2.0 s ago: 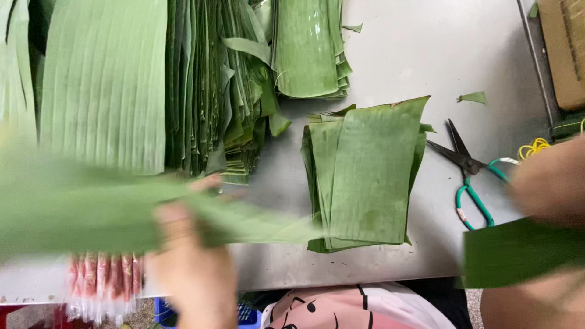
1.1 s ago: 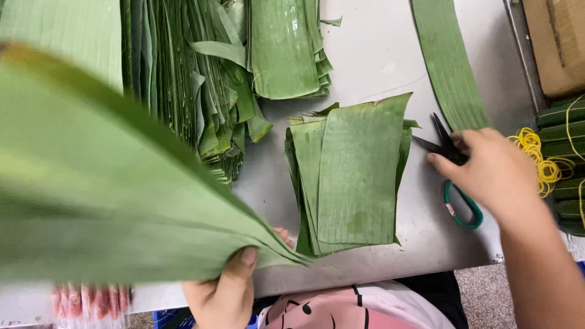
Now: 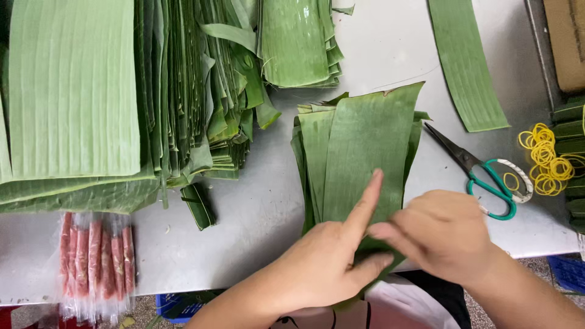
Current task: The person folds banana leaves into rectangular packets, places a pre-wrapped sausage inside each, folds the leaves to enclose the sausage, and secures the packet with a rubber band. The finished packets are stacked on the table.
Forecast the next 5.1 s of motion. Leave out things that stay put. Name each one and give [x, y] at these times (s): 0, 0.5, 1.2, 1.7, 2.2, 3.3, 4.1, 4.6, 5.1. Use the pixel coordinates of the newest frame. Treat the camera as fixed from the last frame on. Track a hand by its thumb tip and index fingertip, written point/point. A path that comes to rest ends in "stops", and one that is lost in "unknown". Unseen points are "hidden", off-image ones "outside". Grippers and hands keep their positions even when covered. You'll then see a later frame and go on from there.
bunch of banana leaf strips: [373, 251] [433, 154] [342, 178] [345, 177] [344, 179] [346, 163] [342, 152] [351, 185] [350, 180]
plastic-wrapped pink sausage: hidden hidden [59, 244] [70, 241] [298, 234] hidden hidden hidden hidden
left hand: [375, 258]/[361, 173] [344, 253]/[355, 215] [52, 245]/[42, 248] [72, 226]/[62, 232] [288, 245]/[288, 231] [345, 202]/[342, 187] [337, 175]/[332, 163] [348, 249]/[349, 228] [344, 197]/[340, 182]
right hand: [380, 236]/[394, 222] [439, 214]/[441, 190] [352, 227]/[332, 213] [353, 229]/[332, 213] [355, 252]/[344, 209] [362, 206]/[358, 188] [354, 181]/[347, 161] [365, 205]/[352, 179] [360, 211]/[359, 190]

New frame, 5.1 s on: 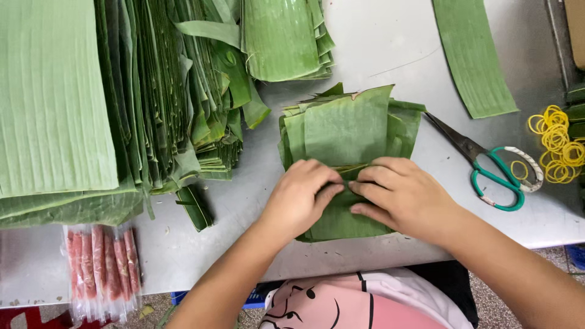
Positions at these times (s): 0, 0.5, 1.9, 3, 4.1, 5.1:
banana leaf wrapper: [345, 155] [349, 152] [341, 174] [364, 264] [417, 249] [345, 243]
left hand: [342, 193]/[337, 177] [344, 179]/[337, 167] [351, 195]/[345, 175] [356, 272]/[372, 204] [397, 281]/[404, 212] [344, 302]/[355, 191]
right hand: [358, 207]/[357, 185] [360, 187]/[355, 168] [360, 198]/[359, 149] [363, 283]/[352, 260] [429, 217]/[399, 219] [383, 219]/[380, 220]

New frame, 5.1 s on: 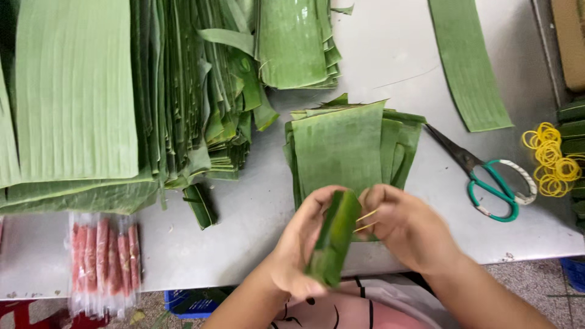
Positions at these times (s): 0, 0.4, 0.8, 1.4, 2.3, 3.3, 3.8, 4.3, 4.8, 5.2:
long narrow banana leaf strip: [465, 62] [465, 62] [465, 62] [465, 62] [465, 62] [465, 62] hidden hidden hidden [444, 30]
banana leaf wrapper: [334, 238] [310, 217] [236, 183] [330, 222] [208, 203] [203, 210] stops
yellow rubber band: [366, 221] [327, 235] [298, 233] [349, 231] hidden hidden hidden hidden hidden hidden
broad pale banana leaf: [76, 90] [76, 90] [76, 90] [76, 90] [76, 90] [222, 90] [331, 79] [393, 50] [403, 69] [356, 32]
bunch of split banana leaf strips: [7, 128] [7, 128] [7, 128] [7, 128] [7, 128] [16, 155] [175, 130] [135, 142] [245, 176] [133, 295]
torn dark banana leaf: hidden hidden hidden hidden hidden [48, 130] [25, 169] [24, 216] [62, 165] [62, 165]
left hand: [334, 297]/[345, 193] [326, 260]/[296, 175] [256, 220]/[258, 159] [345, 259]/[295, 190] [216, 243]/[208, 215] [188, 275]/[231, 211] [209, 197]/[218, 176] [234, 210]/[236, 186] [261, 202]/[285, 189] [223, 262]/[220, 233]
right hand: [371, 220]/[369, 222] [346, 270]/[346, 266] [365, 289]/[355, 279] [355, 256]/[334, 221] [432, 111]/[448, 95] [259, 128]/[250, 126] [379, 106]/[369, 100] [464, 29]/[459, 4] [434, 79]/[431, 67] [429, 47]/[469, 18]

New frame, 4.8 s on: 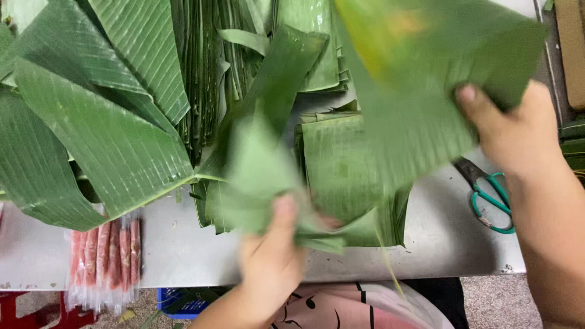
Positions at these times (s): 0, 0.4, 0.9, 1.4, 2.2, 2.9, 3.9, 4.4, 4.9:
long narrow banana leaf strip: hidden [461, 53] [458, 146] hidden hidden hidden hidden hidden hidden
broad pale banana leaf: [430, 87] [389, 54] stops
bunch of split banana leaf strips: [265, 178] [148, 287] [358, 170] [362, 221] [183, 281] [298, 298] [349, 176] stops
left hand: [281, 204]/[303, 194] [240, 261]/[237, 232] [332, 175]/[345, 164] [331, 201]/[346, 201] [180, 267]/[174, 252] [296, 320]/[298, 305] [85, 239]/[80, 244] [75, 244]/[70, 242] [77, 236]/[74, 235]
right hand: [455, 100]/[452, 87] [446, 68]/[487, 44] [455, 135]/[481, 92] [411, 196]/[383, 164] [521, 161]/[507, 168] [307, 300]/[317, 278] [355, 218]/[339, 205] stops

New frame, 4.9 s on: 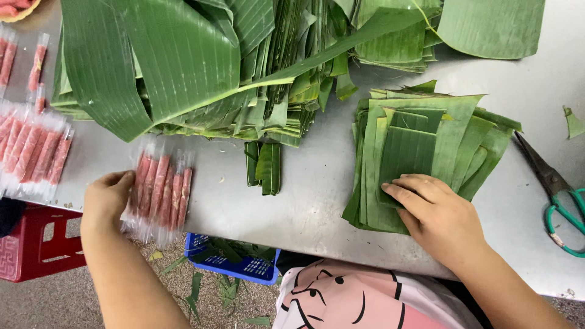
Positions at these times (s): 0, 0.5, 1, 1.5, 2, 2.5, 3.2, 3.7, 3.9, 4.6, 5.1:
pink sausage stick: hidden [140, 167] [268, 161] [268, 161] [278, 162] [290, 163] [386, 182] [389, 196] [393, 201] [396, 196] [400, 194]
clear plastic sausage wrapper: hidden [140, 167] [300, 214] [396, 176] [345, 176] [297, 177] [372, 185] [381, 192] [386, 198] [395, 196] [398, 194]
pink sausage stick: hidden hidden hidden hidden hidden [209, 159] [215, 171] stops
left hand: [132, 173]/[129, 172] [143, 179]/[134, 175] [299, 206]/[304, 193] [212, 166]/[186, 152] [245, 149]/[208, 128] [210, 181]/[206, 168] [378, 198]/[391, 181] [368, 193]/[381, 184] [369, 196]/[378, 175] [367, 185]/[359, 190] [382, 220]/[383, 193]
right hand: [401, 208]/[388, 187] [387, 216]/[387, 189] [385, 219]/[383, 184] [403, 190]/[395, 184] [268, 166]/[262, 147] [298, 163]/[290, 164] [404, 205]/[404, 178] [412, 220]/[407, 200] [411, 218]/[418, 193] [429, 203]/[434, 216] [410, 226]/[414, 201]

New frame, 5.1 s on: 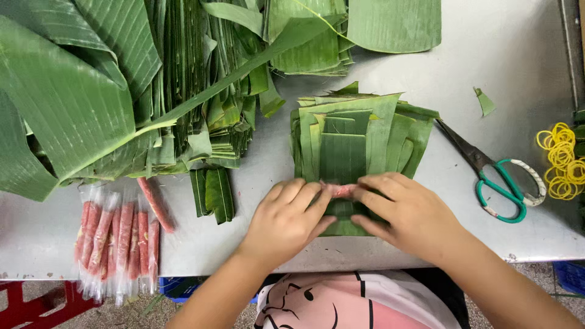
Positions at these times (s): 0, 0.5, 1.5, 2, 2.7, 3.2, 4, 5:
bunch of split banana leaf strips: [344, 160] [345, 156] [339, 174] hidden hidden hidden hidden hidden
banana leaf wrapper: [377, 146] [377, 146] [352, 146] [355, 152] [358, 151] [358, 154] [352, 193] [353, 201]
left hand: [332, 218]/[327, 193] [337, 193]/[334, 177] [342, 242]/[341, 225] [347, 201]/[344, 190] [349, 199]/[344, 182] [348, 189]/[347, 170] [360, 208]/[350, 162] [359, 252]/[345, 168]
right hand: [359, 219]/[357, 195] [357, 194]/[354, 174] [358, 195]/[347, 170] [369, 197]/[359, 192] [362, 202]/[358, 180] [365, 190]/[363, 165] [379, 194]/[374, 143] [362, 257]/[356, 189]

